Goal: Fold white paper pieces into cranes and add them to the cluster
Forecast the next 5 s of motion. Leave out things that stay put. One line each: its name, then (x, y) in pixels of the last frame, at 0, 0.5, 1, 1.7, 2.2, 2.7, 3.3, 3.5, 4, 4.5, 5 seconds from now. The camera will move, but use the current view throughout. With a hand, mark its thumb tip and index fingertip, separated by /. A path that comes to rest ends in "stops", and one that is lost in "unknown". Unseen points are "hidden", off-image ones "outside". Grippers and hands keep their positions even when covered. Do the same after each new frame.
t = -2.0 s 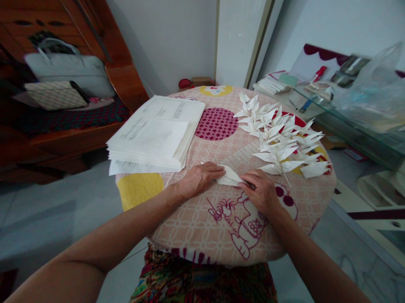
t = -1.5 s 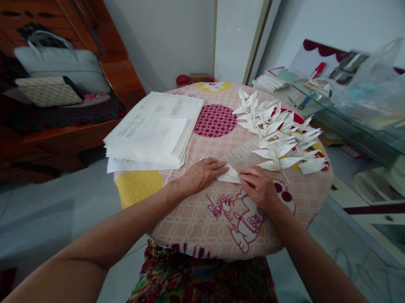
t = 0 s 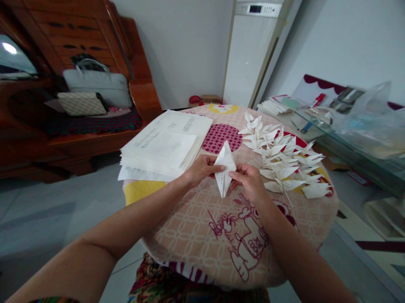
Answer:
folded white paper diamond: (225, 168) (221, 179) (222, 178) (225, 176) (225, 175) (225, 175) (224, 176) (224, 176) (224, 176) stops
left hand: (228, 170)/(226, 169) (224, 179)/(220, 180) (222, 179)/(226, 167) (222, 185)/(228, 185) (217, 187)/(230, 188) (217, 186)/(230, 187) (220, 186)/(228, 186) stops
right hand: (228, 173)/(231, 173) (225, 184)/(233, 191) (230, 174)/(225, 162) (228, 176)/(224, 170) (229, 177)/(225, 170) (232, 167)/(230, 166) (227, 174)/(230, 175) (227, 175)/(230, 175) (229, 175)/(230, 175) (229, 173)/(231, 173) (233, 167)/(230, 167)

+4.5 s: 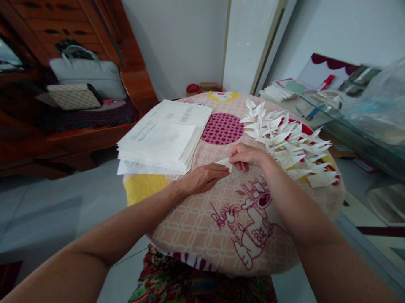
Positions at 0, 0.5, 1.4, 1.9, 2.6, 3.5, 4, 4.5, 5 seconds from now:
right hand: (231, 164)/(233, 164) (234, 158)/(232, 157) (238, 156)/(232, 157) (239, 156)/(233, 158) (235, 156)/(235, 158) (237, 157)/(231, 160) (238, 155)/(232, 155) (237, 155)/(234, 158) (235, 159)/(234, 160)

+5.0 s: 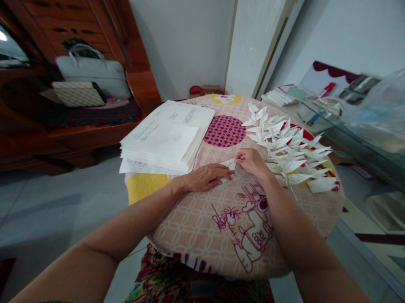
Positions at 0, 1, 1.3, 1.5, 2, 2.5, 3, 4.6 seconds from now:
folded white paper diamond: (228, 168) (227, 168) (222, 174) (222, 174) (222, 174) stops
left hand: (221, 182)/(232, 181) (222, 183)/(232, 181) (217, 174)/(224, 177) (217, 175)/(224, 179) (217, 176)/(224, 179) (210, 183)/(218, 176) (209, 184)/(218, 178) (209, 187)/(227, 185)
right hand: (236, 161)/(236, 162) (236, 164)/(233, 162) (232, 174)/(228, 172) (229, 176)/(228, 174) (219, 181)/(223, 176) (231, 176)/(220, 171) (229, 173)/(225, 175) (224, 172)/(223, 176)

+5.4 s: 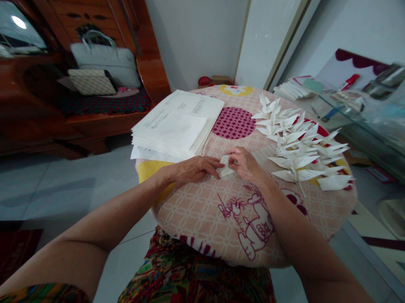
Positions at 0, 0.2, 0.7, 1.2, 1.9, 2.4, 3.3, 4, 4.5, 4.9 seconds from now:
folded white paper diamond: (224, 167) (224, 167) (228, 167) (233, 162) stops
left hand: (205, 173)/(221, 181) (206, 173)/(217, 183) (223, 169)/(228, 170) (225, 173)/(234, 171) (224, 173)/(235, 171) (224, 174)/(233, 171) (223, 174)/(237, 172) (223, 173)/(238, 173) (222, 173)/(240, 169) (221, 173)/(242, 171)
right hand: (231, 165)/(230, 168) (231, 164)/(230, 168) (230, 164)/(229, 167) (241, 154)/(235, 151) (241, 155)/(240, 159) (244, 156)/(241, 158) (241, 159)/(241, 164) (241, 159)/(240, 161) (241, 159)/(241, 160) (244, 155)/(243, 156)

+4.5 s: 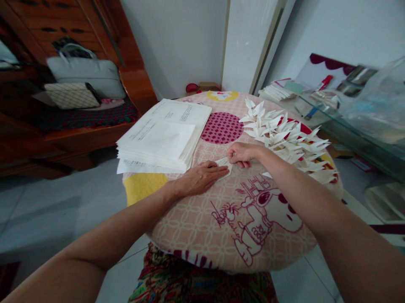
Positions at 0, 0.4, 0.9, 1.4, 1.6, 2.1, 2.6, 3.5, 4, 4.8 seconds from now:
folded white paper diamond: (224, 165) (225, 165) (226, 163) (221, 167) (221, 164) (228, 149) (228, 165) (227, 168) stops
left hand: (214, 179)/(231, 174) (213, 179)/(233, 175) (213, 180)/(232, 175) (216, 167)/(220, 164) (218, 162)/(217, 149) (230, 153)/(229, 143) (228, 156)/(226, 154) (229, 151)/(221, 163) (227, 149)/(218, 163) (230, 150)/(220, 166)
right hand: (232, 163)/(232, 164) (235, 159)/(234, 159) (240, 147)/(238, 148) (227, 163)/(229, 164) (226, 161)/(228, 160) (235, 148)/(233, 152) (232, 159)/(235, 165) (234, 154)/(231, 154) (235, 155)/(229, 154) (235, 156)/(230, 157)

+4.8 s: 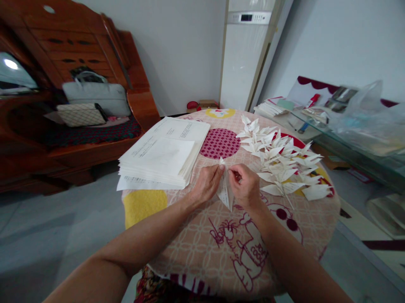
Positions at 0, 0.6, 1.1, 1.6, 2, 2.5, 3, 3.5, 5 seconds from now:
folded white paper diamond: (225, 185) (227, 185) (226, 190) (226, 191) (230, 192) (230, 191) (226, 185) (224, 190) (228, 190)
left hand: (227, 167)/(218, 182) (226, 165)/(216, 180) (228, 166)/(217, 179) (230, 167)/(219, 180) (233, 174)/(223, 183) (234, 175)/(221, 182) (228, 167)/(221, 179) (229, 173)/(221, 176) (218, 163)/(215, 167)
right hand: (232, 172)/(228, 173) (231, 172)/(229, 172) (231, 175)/(230, 176) (233, 175)/(233, 176) (234, 175)/(234, 176) (233, 173)/(234, 174) (227, 176)/(228, 181) (226, 179)/(232, 187) (227, 180)/(236, 188)

